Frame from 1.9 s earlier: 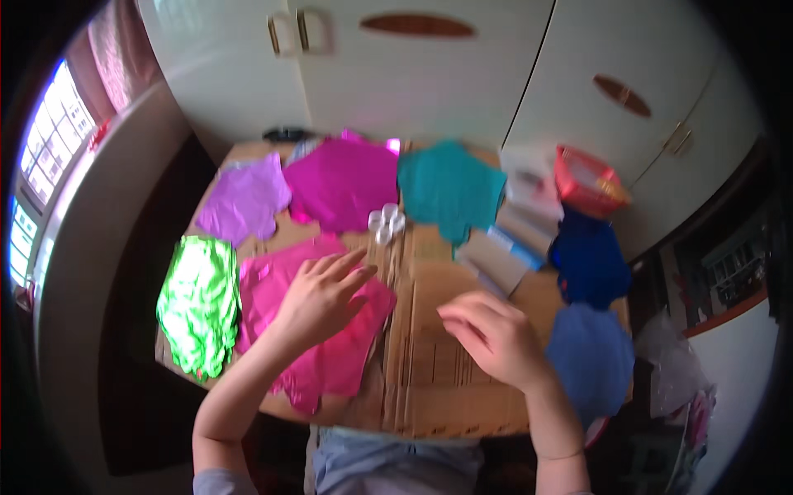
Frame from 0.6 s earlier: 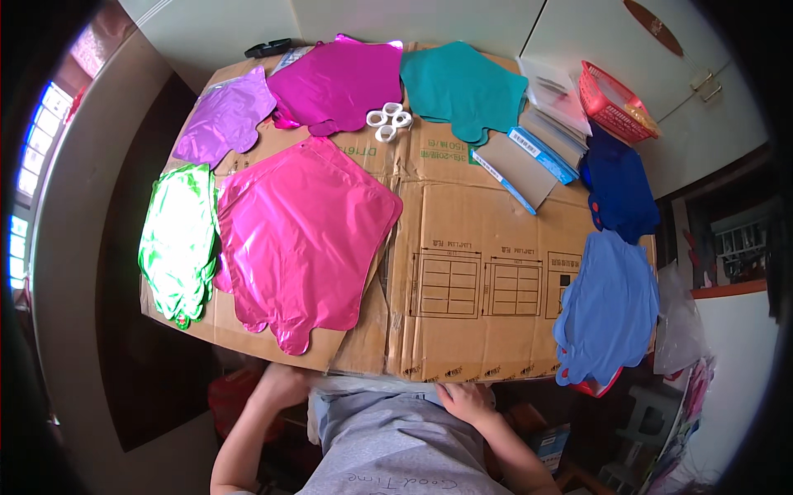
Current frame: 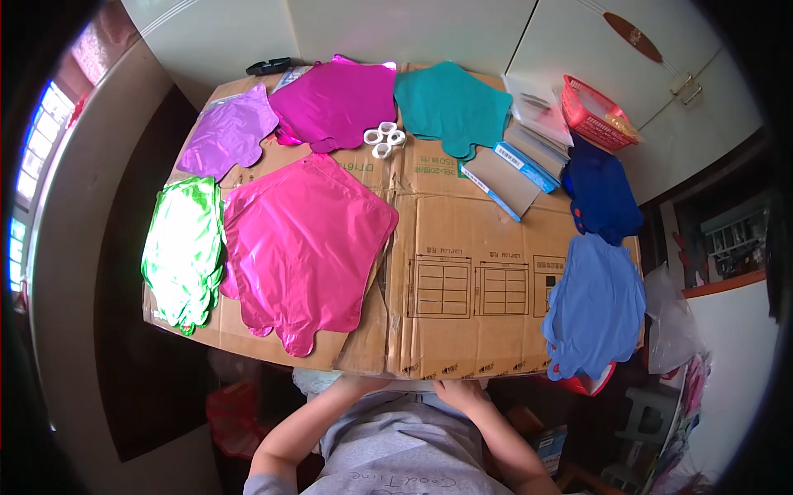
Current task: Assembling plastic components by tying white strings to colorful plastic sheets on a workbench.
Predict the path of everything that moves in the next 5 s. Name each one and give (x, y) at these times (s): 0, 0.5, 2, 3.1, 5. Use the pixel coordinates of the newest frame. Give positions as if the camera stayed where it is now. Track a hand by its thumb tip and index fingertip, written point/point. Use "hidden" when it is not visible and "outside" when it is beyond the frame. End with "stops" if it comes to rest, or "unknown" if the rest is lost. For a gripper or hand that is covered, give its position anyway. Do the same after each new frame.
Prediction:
thick bundle of white strings: (399, 385) (380, 378) (405, 399) (338, 262) (466, 78)
left hand: (394, 354)/(396, 332) (318, 374)/(322, 354) (121, 317)/(117, 312) (101, 283)/(99, 259) unknown
right hand: (432, 374)/(435, 355) (452, 372)/(456, 353) (637, 394)/(640, 383) (719, 312)/(722, 304) (656, 348)/(654, 342)

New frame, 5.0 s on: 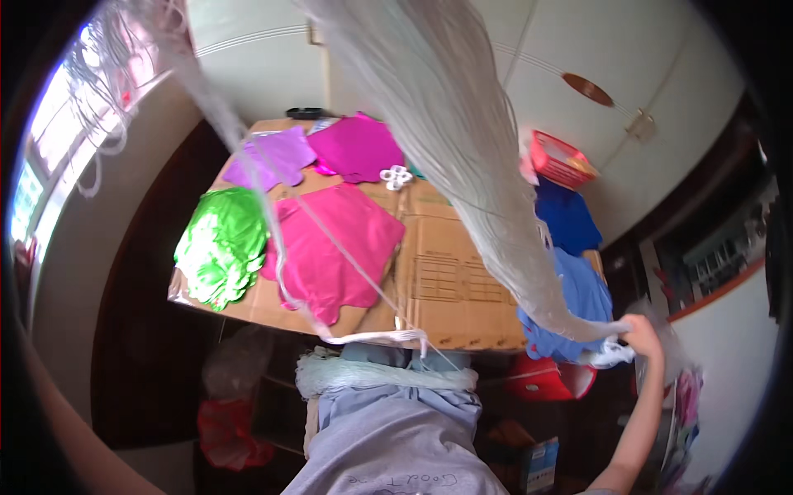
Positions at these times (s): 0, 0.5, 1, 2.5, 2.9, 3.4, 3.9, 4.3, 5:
thick bundle of white strings: (452, 136) (572, 285) hidden (390, 257) stops
length of white string: hidden (577, 377) (574, 388) (518, 403) (580, 388) (564, 394) (485, 400) (494, 396) (390, 370)
thin bunch of white strings: hidden hidden (311, 320) (270, 315) stops
right hand: (625, 334)/(621, 329) (744, 281)/(746, 271) unknown

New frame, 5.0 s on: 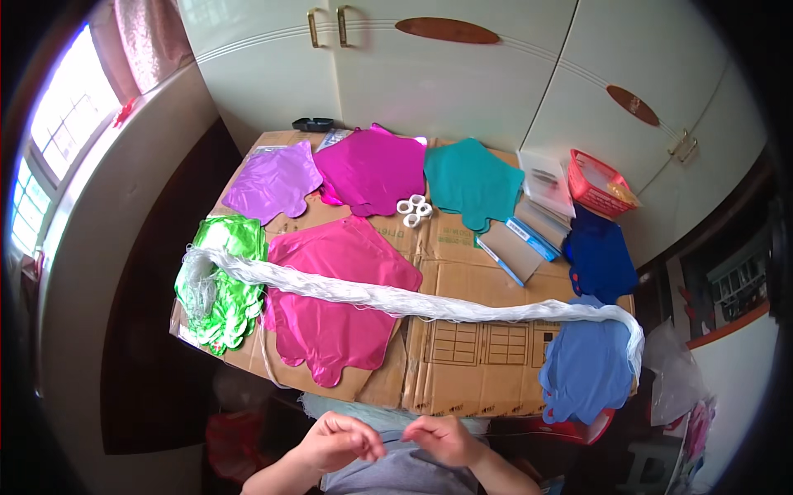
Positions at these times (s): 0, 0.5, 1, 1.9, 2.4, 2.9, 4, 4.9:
length of white string: (394, 439) (379, 419) (351, 452) (238, 429) (190, 418) (137, 399) (336, 471) (326, 440)
left hand: (356, 440)/(375, 441) (374, 432)/(382, 428) (345, 464)/(342, 461) (149, 424)/(161, 436) unknown
right hand: (407, 436)/(404, 437) (384, 446)/(386, 442) (369, 458)/(363, 454) (362, 425)/(353, 422) (356, 422)/(349, 421) (336, 461)/(324, 437) (359, 453)/(357, 449) (341, 456)/(340, 453)

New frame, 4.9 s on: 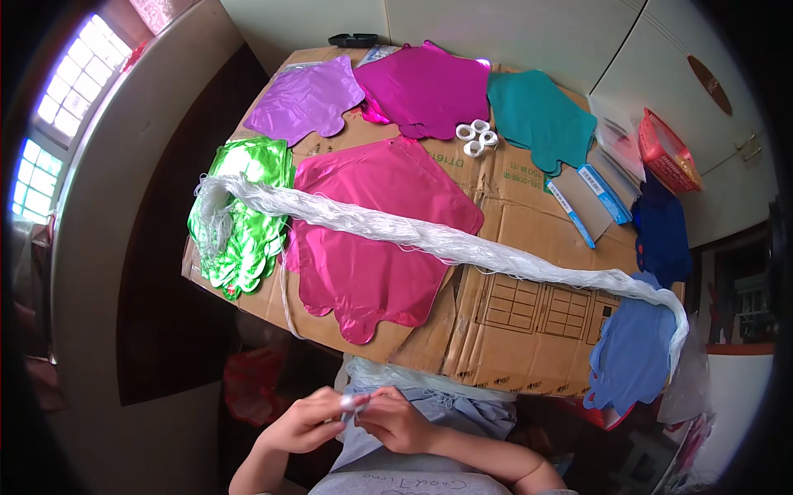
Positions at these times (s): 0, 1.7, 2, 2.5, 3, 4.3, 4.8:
length of white string: (348, 405) hidden (208, 476) (410, 427) (414, 420) (442, 397) (431, 363)
right hand: (362, 422)/(363, 418) (208, 432)/(199, 423) (488, 455)/(487, 434) (436, 445)/(425, 418) (440, 398)/(442, 393) (449, 387)/(448, 384) (439, 382)/(442, 375)

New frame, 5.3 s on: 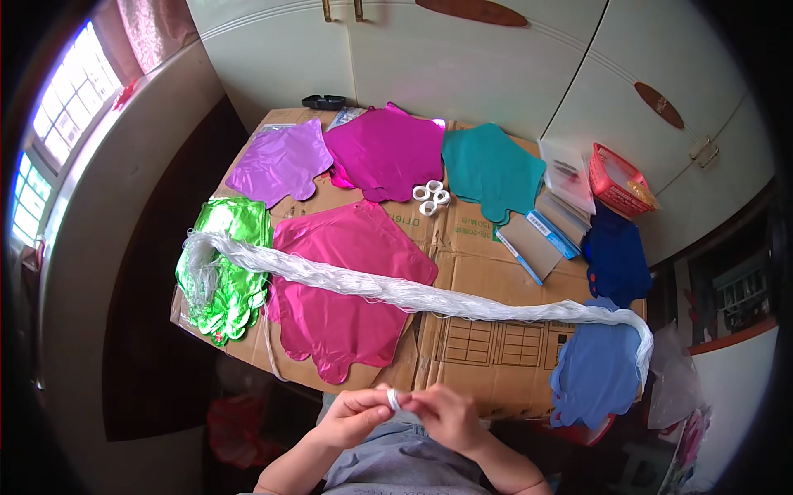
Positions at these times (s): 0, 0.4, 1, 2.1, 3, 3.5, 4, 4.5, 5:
length of white string: (393, 400) (396, 395) (409, 409) (402, 392) (396, 384) (408, 410) (411, 421) (419, 394) (424, 305)
left hand: (391, 416)/(408, 403) (388, 409)/(406, 399) (397, 415)/(413, 405) (397, 406)/(413, 392) (393, 400)/(404, 381) (405, 420)/(413, 414) (409, 429)/(409, 413) (411, 397)/(402, 381) (418, 306)/(414, 295)
right hand: (409, 408)/(411, 402) (405, 413)/(405, 409) (412, 401)/(416, 394) (415, 410)/(415, 402) (436, 411)/(415, 381) (420, 418)/(402, 400) (418, 429)/(416, 415) (426, 396)/(429, 389) (430, 306)/(432, 298)

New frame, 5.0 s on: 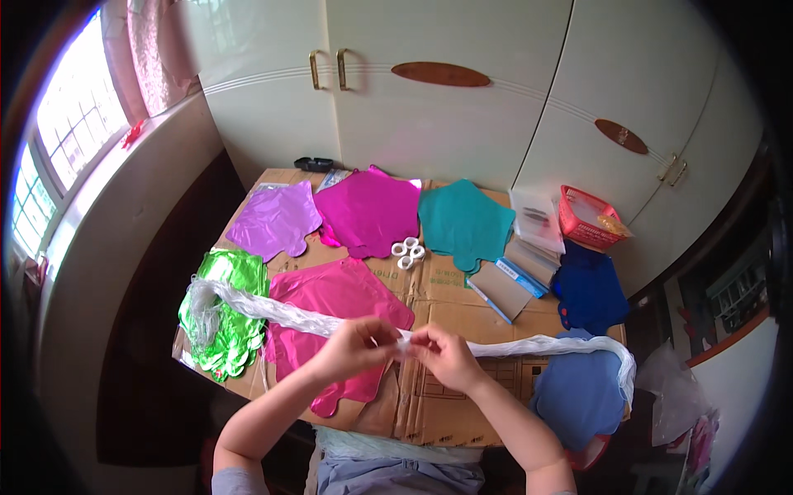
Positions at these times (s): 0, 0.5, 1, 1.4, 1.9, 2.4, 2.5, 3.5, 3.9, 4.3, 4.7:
length of white string: (404, 345) (405, 259) (411, 261) (397, 259) stops
thin bunch of white strings: (264, 375) (264, 375) (264, 375) (264, 375) (280, 420) (216, 425) (213, 429) (344, 452) (420, 460) (437, 357) (374, 337)
left hand: (398, 346)/(396, 337) (397, 267)/(396, 263) (391, 265)/(389, 259) (236, 353)/(231, 344) (300, 443)/(306, 438) (159, 365)/(160, 364) (157, 360)/(159, 358) (137, 281)/(141, 272) (152, 268)/(155, 259) (186, 273)/(189, 266) (186, 264)/(185, 256)
right hand: (411, 347)/(413, 340) (414, 268)/(410, 264) (419, 266)/(419, 263) (401, 378)/(395, 363) (382, 458)/(377, 440) (384, 459)/(384, 435) (383, 459)/(383, 432) (576, 466)/(572, 471) (662, 443)/(658, 447) (649, 351)/(649, 356) (664, 358)/(664, 363)

